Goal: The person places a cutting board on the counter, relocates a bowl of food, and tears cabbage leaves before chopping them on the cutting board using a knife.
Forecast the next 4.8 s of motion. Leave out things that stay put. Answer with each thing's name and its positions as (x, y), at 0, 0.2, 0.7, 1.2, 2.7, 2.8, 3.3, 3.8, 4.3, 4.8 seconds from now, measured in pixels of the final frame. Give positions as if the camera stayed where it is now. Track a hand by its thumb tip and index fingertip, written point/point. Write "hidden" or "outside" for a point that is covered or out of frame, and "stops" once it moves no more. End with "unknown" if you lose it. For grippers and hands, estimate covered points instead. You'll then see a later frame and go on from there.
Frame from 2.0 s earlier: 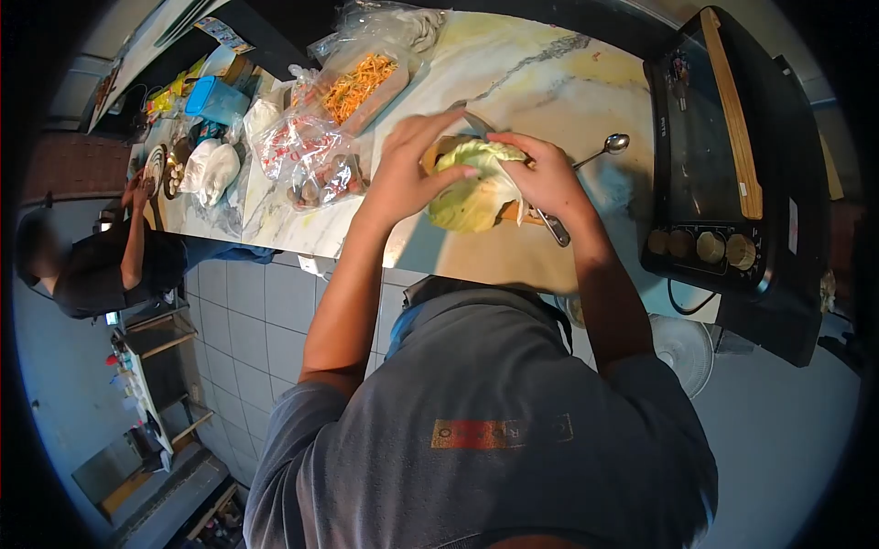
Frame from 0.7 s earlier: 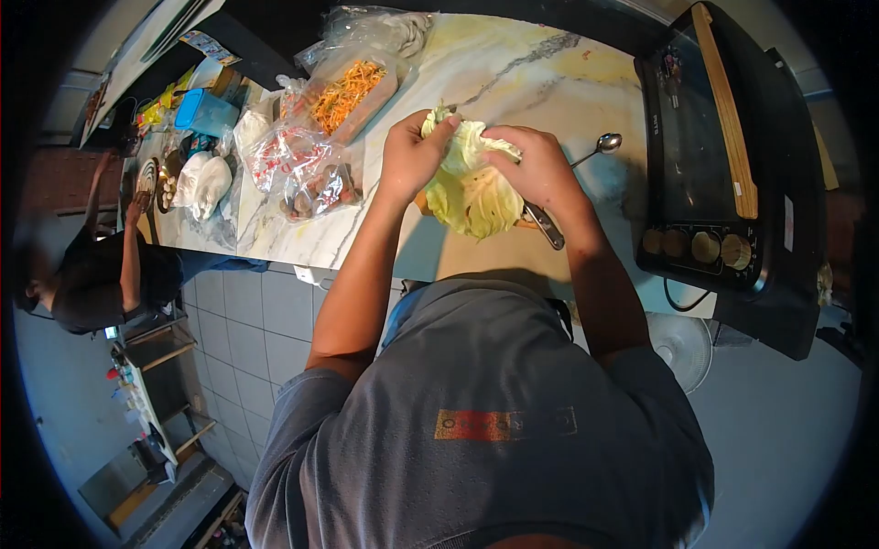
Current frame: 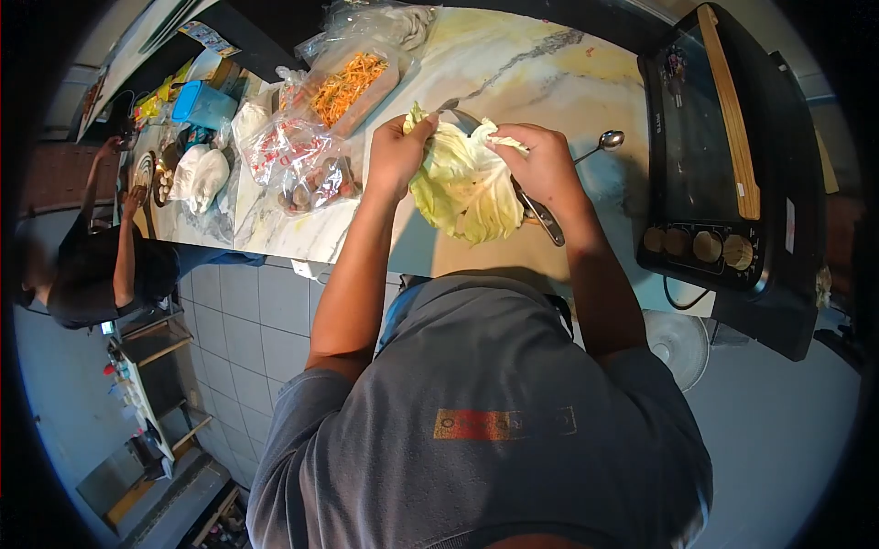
large cabbage leaf with white stem: (467, 181) (468, 177) (481, 170) (499, 158) (508, 148) (509, 146) (547, 124) (438, 45) (339, 79) (348, 80)
smaller green cabbage leaf piece: hidden hidden hidden hidden hidden hidden (413, 154) (326, 184) (314, 179) (310, 178)
left hand: (433, 112)/(436, 131) (429, 112)/(431, 128) (454, 111)/(450, 104) (445, 104)/(440, 97) (488, 165)/(488, 151) (485, 160)/(487, 144) (409, 128)/(411, 129) (317, 159)/(324, 152) (300, 160)/(307, 153) (297, 159)/(303, 152)
right hand: (495, 141)/(497, 130) (499, 142)/(504, 126) (513, 134)/(520, 105) (508, 129)/(500, 125) (511, 113)/(525, 107) (513, 109)/(530, 103) (570, 76)/(578, 77) (456, 16)/(454, 16) (362, 57)/(366, 48) (378, 66)/(387, 65)

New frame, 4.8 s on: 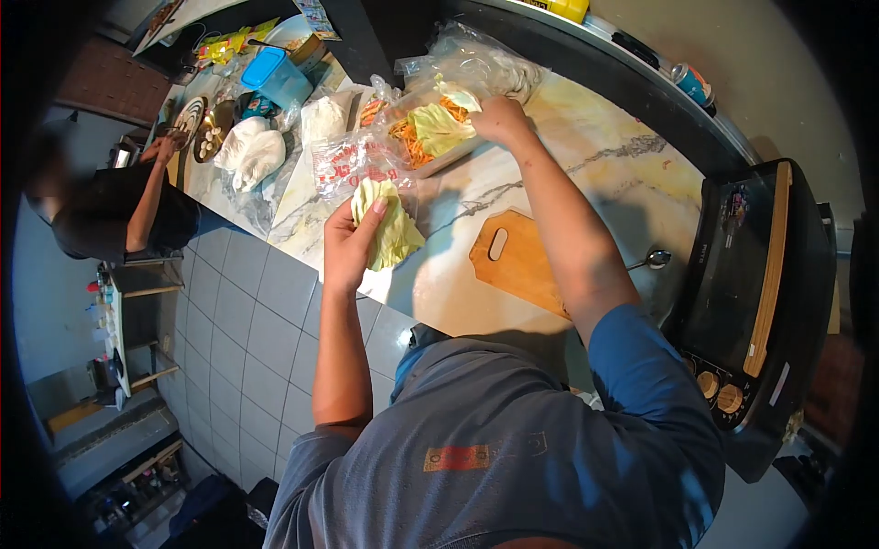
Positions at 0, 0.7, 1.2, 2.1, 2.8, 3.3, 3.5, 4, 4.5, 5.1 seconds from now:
large cabbage leaf with white stem: (444, 121) (629, 171) stops
smaller green cabbage leaf piece: (387, 225) (400, 244) (428, 253) (543, 244) (567, 237) (570, 245) (566, 242) (566, 255) (556, 262) (565, 262)
clear plastic container of shredded carrots: (433, 132) (563, 132) (608, 161) stops
left hand: (380, 201)/(387, 193) (392, 216)/(402, 210) (426, 249)/(427, 221) (534, 238)/(541, 225) (550, 235)/(554, 211) (555, 254)/(560, 238) (555, 253)/(556, 233) (552, 246)/(559, 237) (544, 260)/(551, 242) (551, 267)/(557, 248)
right hand: (475, 116)/(482, 115) (610, 134)/(614, 141) (639, 174)/(642, 176) (561, 260)/(558, 248) (572, 241)/(573, 233) (584, 238)/(574, 231) (580, 243)/(574, 234) (573, 252)/(568, 241) (565, 259)/(558, 256) (584, 250)/(570, 242)

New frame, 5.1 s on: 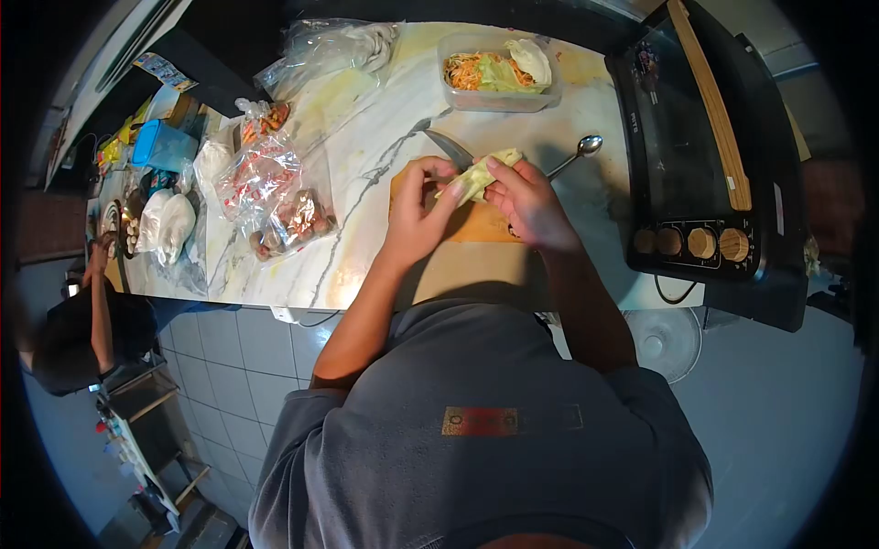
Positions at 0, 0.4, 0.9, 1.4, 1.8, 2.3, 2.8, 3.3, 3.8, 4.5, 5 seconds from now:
smaller green cabbage leaf piece: (479, 177) (470, 184) (467, 188) (470, 190) (432, 186) (450, 202) (421, 186) (427, 192) (434, 196) (467, 196) (469, 200)
kitchen knife: (457, 154) (457, 154) (457, 154) (457, 154) (490, 183) (496, 191) (494, 208) (507, 215) (511, 215) (504, 207) (502, 207)
left hand: (465, 188)/(464, 167) (465, 199)/(460, 184) (461, 207)/(456, 193) (469, 198)/(471, 199) (424, 200)/(421, 185) (431, 214)/(443, 192) (412, 204)/(413, 181) (419, 208)/(417, 186) (429, 213)/(426, 191) (459, 209)/(463, 195) (465, 210)/(466, 204)
right hand: (493, 155)/(476, 156) (487, 167)/(476, 162) (486, 178)/(480, 157) (487, 184)/(483, 160) (519, 219)/(535, 207) (519, 233)/(529, 226) (522, 246)/(524, 255) (532, 257)/(534, 256) (535, 263)/(537, 257) (525, 257)/(529, 260) (520, 256)/(528, 267)

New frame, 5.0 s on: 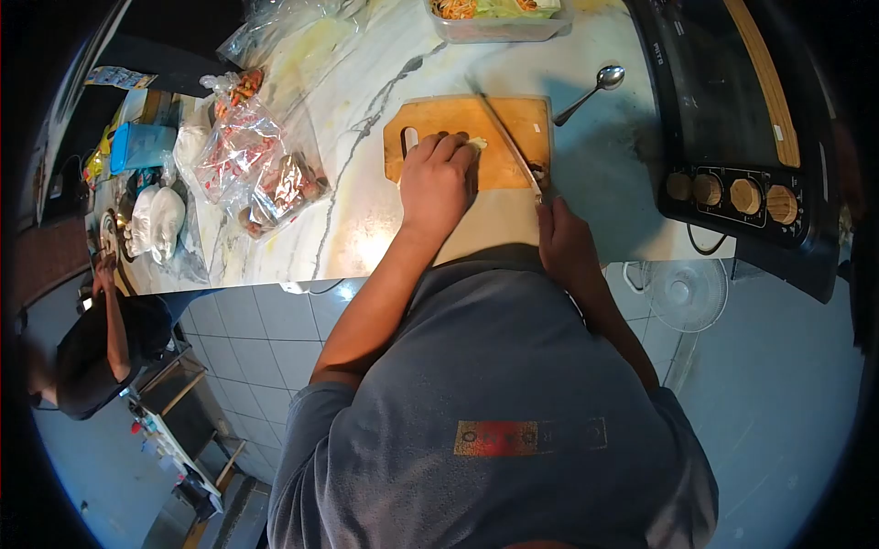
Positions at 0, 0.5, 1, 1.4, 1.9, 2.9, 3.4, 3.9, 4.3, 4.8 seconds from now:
kitchen knife: (515, 148) (503, 146) (500, 157) (497, 161) (488, 146) stops
right hand: (540, 203)/(550, 215) (532, 205)/(546, 214) (527, 209)/(541, 220) (520, 211)/(537, 218) (516, 204)/(537, 210) (512, 209)/(532, 216) (507, 203)/(529, 208) stops

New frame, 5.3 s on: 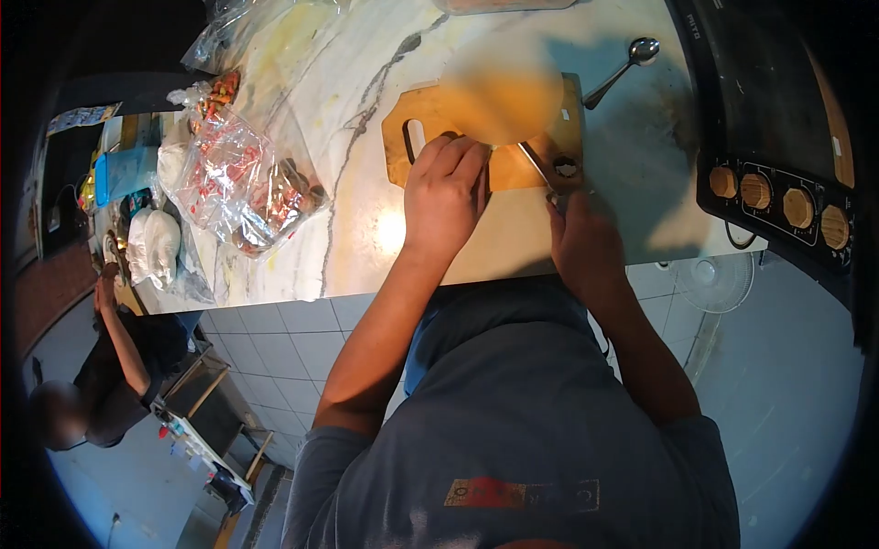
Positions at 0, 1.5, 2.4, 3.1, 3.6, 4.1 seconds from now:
kitchen knife: (529, 155) (507, 134) (499, 141) (515, 135) (503, 150) (500, 141)
right hand: (548, 207)/(569, 210) (536, 200)/(559, 209) (528, 209)/(551, 217) (538, 200)/(563, 207) (526, 211)/(551, 217) (528, 202)/(552, 203)

